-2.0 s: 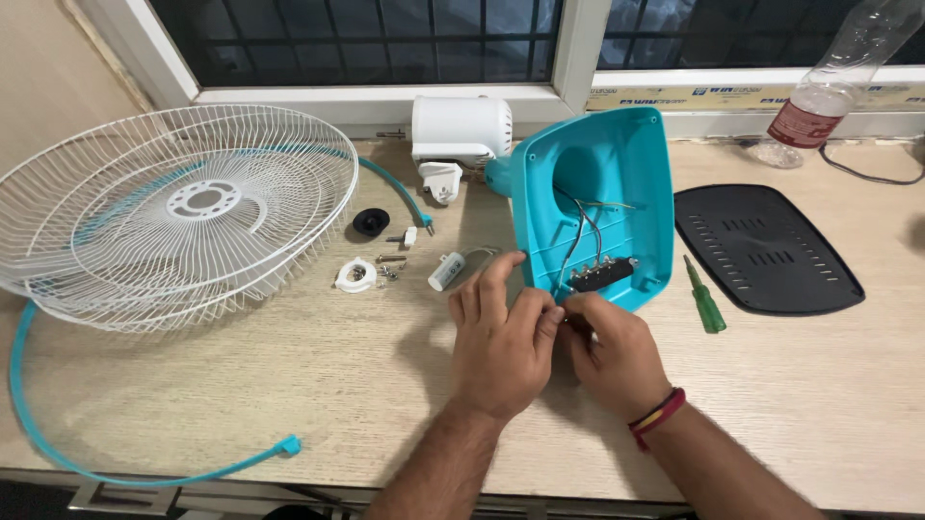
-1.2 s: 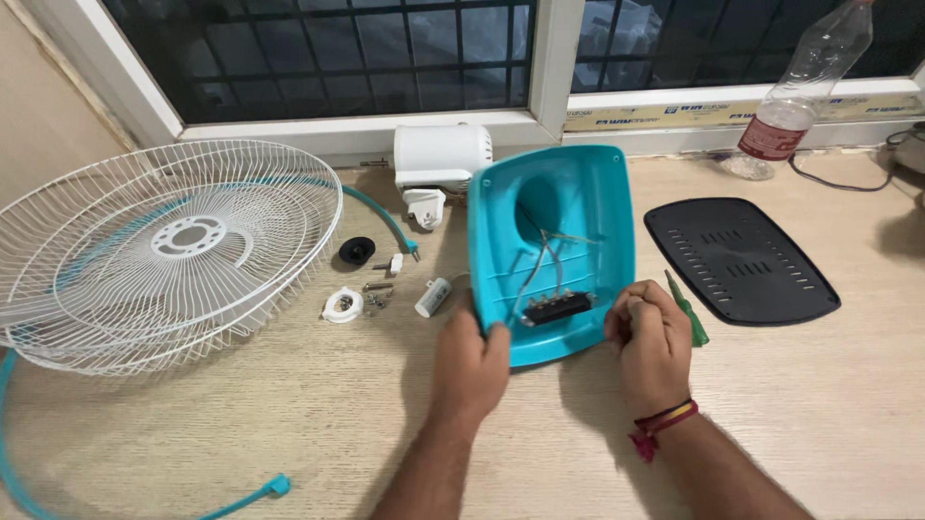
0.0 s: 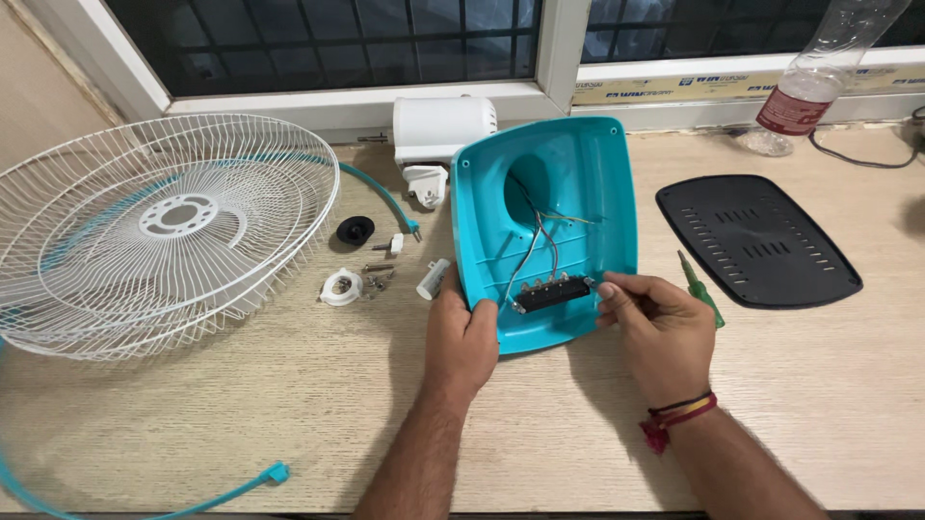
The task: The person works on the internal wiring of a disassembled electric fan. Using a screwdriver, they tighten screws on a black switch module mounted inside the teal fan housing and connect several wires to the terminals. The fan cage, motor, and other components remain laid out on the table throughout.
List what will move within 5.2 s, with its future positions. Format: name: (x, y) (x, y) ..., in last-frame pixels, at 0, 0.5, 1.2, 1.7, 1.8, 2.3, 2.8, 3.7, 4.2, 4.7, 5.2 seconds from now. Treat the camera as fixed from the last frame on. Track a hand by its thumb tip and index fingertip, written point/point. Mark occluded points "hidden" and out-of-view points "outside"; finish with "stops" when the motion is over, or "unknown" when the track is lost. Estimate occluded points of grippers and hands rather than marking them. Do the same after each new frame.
left hand: (487, 299)/(492, 269) (484, 296)/(492, 268) (541, 304)/(506, 266) stops

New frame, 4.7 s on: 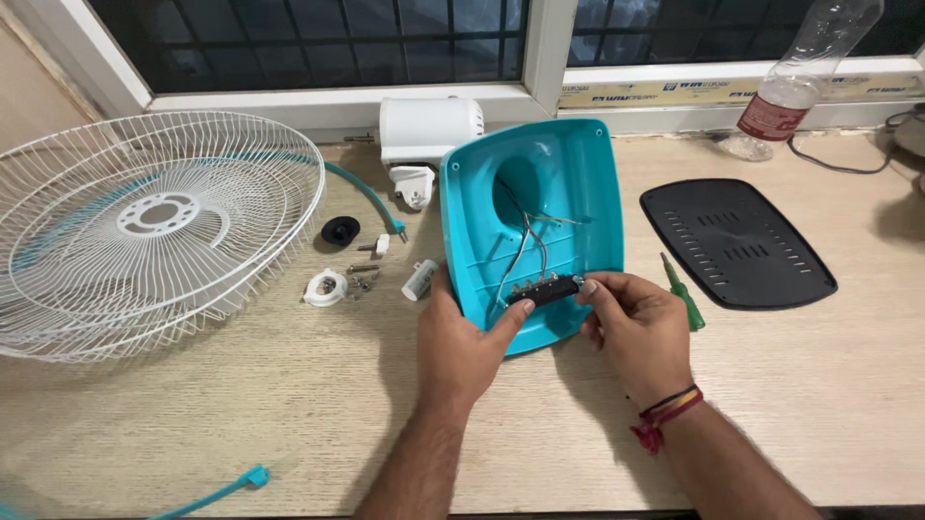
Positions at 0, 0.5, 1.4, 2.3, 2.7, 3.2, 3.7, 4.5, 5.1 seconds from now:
green screwdriver: (682, 295) (682, 295) (682, 295) (682, 295) (682, 295) (682, 295) (690, 288) (650, 312) (647, 327)
left hand: (529, 306)/(471, 269) (526, 304)/(476, 266) (527, 305)/(477, 267) (526, 304)/(478, 266) (527, 305)/(477, 266) (527, 305)/(475, 265) (527, 298)/(427, 235) (592, 309)/(599, 241) (593, 292)/(603, 253)
right hand: (591, 286)/(582, 284) (584, 287)/(581, 285) (587, 293)/(588, 282) (582, 292)/(585, 281) (582, 288)/(584, 286) (586, 293)/(598, 279) (685, 296)/(705, 263) (637, 312)/(643, 299) (631, 329)/(637, 313)

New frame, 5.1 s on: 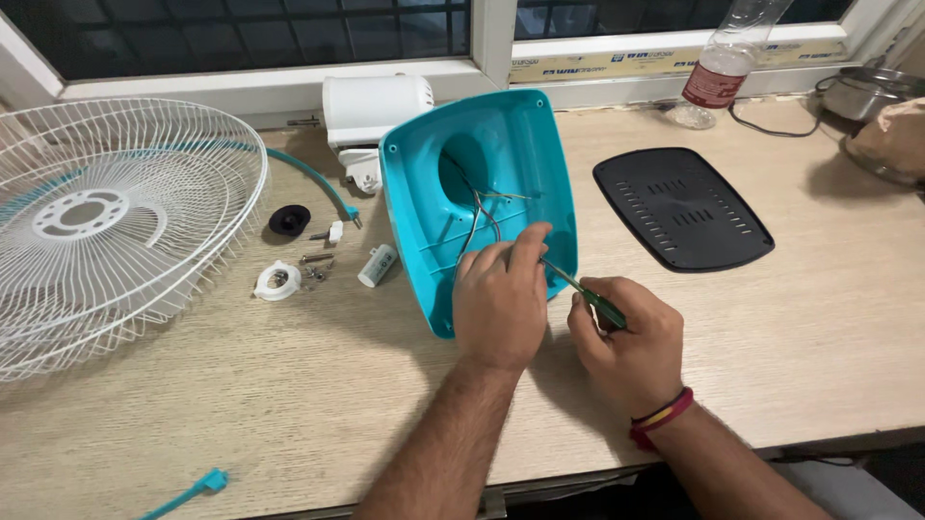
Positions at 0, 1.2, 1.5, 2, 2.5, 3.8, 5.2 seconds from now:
green screwdriver: (590, 296) (571, 277) (565, 273) (555, 271) (561, 268) stops
left hand: (541, 265)/(548, 226) (535, 266)/(531, 205) (531, 267)/(534, 217) (524, 269)/(537, 235) (533, 268)/(537, 240) stops
right hand: (578, 300)/(583, 284) (570, 281)/(574, 275) (565, 282)/(583, 275) (570, 279)/(584, 283) (568, 265)/(584, 258) (576, 266)/(590, 273) (568, 258)/(585, 254)

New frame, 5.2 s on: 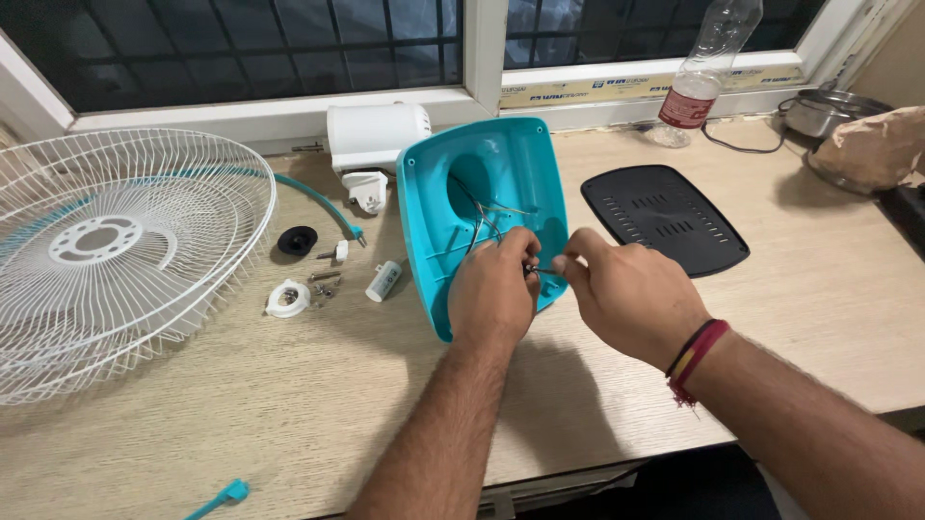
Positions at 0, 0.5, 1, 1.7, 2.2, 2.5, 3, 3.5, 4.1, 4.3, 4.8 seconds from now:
left hand: (529, 274)/(531, 254) (528, 275)/(530, 255) (528, 273)/(531, 252) (528, 278)/(535, 245) (455, 284)/(393, 257) (468, 296)/(449, 263) (461, 300)/(460, 285) (462, 298)/(457, 279) stops
right hand: (565, 266)/(581, 262) (566, 282)/(586, 275) (561, 294)/(578, 283) (564, 290)/(576, 278) (566, 287)/(579, 285) (568, 286)/(580, 281) (584, 295)/(571, 281) (577, 287)/(580, 282) (582, 292)/(573, 282) (575, 286)/(574, 287) (581, 285)/(573, 276)

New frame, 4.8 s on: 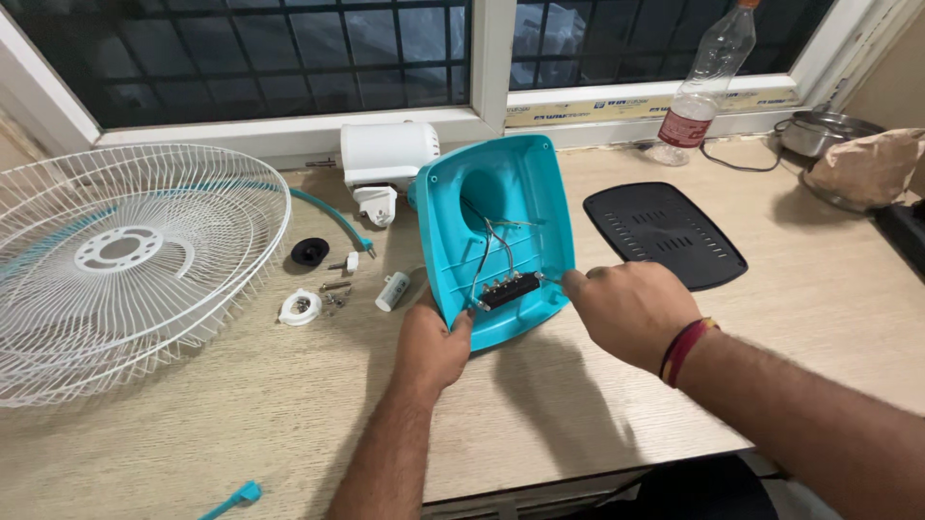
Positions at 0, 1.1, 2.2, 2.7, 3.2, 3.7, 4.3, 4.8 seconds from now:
green screwdriver: (559, 283) (591, 261) (611, 276) stops
white wire: (480, 264) (480, 264) (480, 264) (483, 237) (500, 236) (509, 242) (497, 246) (495, 251)
left hand: (470, 311)/(464, 284) (460, 306)/(450, 279) (460, 290)/(445, 273) (452, 291)/(443, 270) (455, 295)/(439, 267) (466, 304)/(410, 265) (495, 285)/(496, 273) (492, 288)/(494, 290)
right hand: (588, 295)/(580, 287) (599, 284)/(580, 269) (498, 266)/(501, 260) (497, 292)/(472, 299) (495, 279)/(488, 271) (523, 285)/(519, 272) (507, 283)/(521, 270) (509, 286)/(519, 273)

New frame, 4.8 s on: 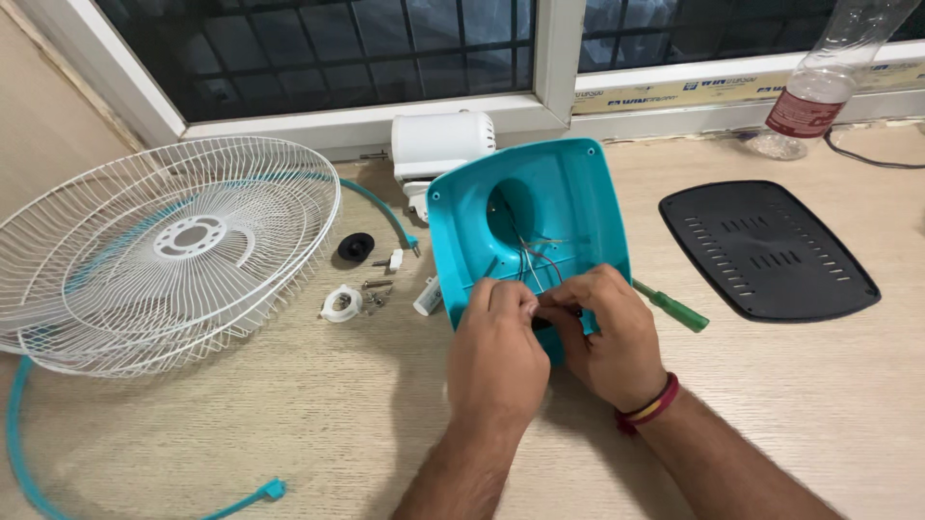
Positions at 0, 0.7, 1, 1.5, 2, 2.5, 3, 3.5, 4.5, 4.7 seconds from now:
teal fan base housing: (529, 251) (542, 242) (543, 243) (540, 246) (540, 245) (543, 246) (537, 246) (538, 248) (548, 259) (549, 260)
white wire: (530, 267) (541, 261) (540, 261) (545, 259) (545, 261) (547, 262) (539, 257) (551, 251) hidden hidden
left hand: (527, 306)/(529, 309) (529, 293)/(530, 280) (536, 299)/(533, 295) (521, 284)/(514, 286) (539, 295)/(540, 286) (531, 298)/(530, 288) (536, 299)/(527, 298) (492, 317)/(443, 295) (508, 329)/(497, 298) (510, 332)/(499, 303)
right hand: (548, 305)/(558, 293) (556, 295)/(572, 276) (552, 299)/(562, 285) (567, 292)/(572, 283) (557, 298)/(566, 287) (559, 298)/(568, 287) (566, 299)/(568, 284) (585, 276)/(576, 275) (537, 308)/(527, 274) (535, 306)/(518, 275)

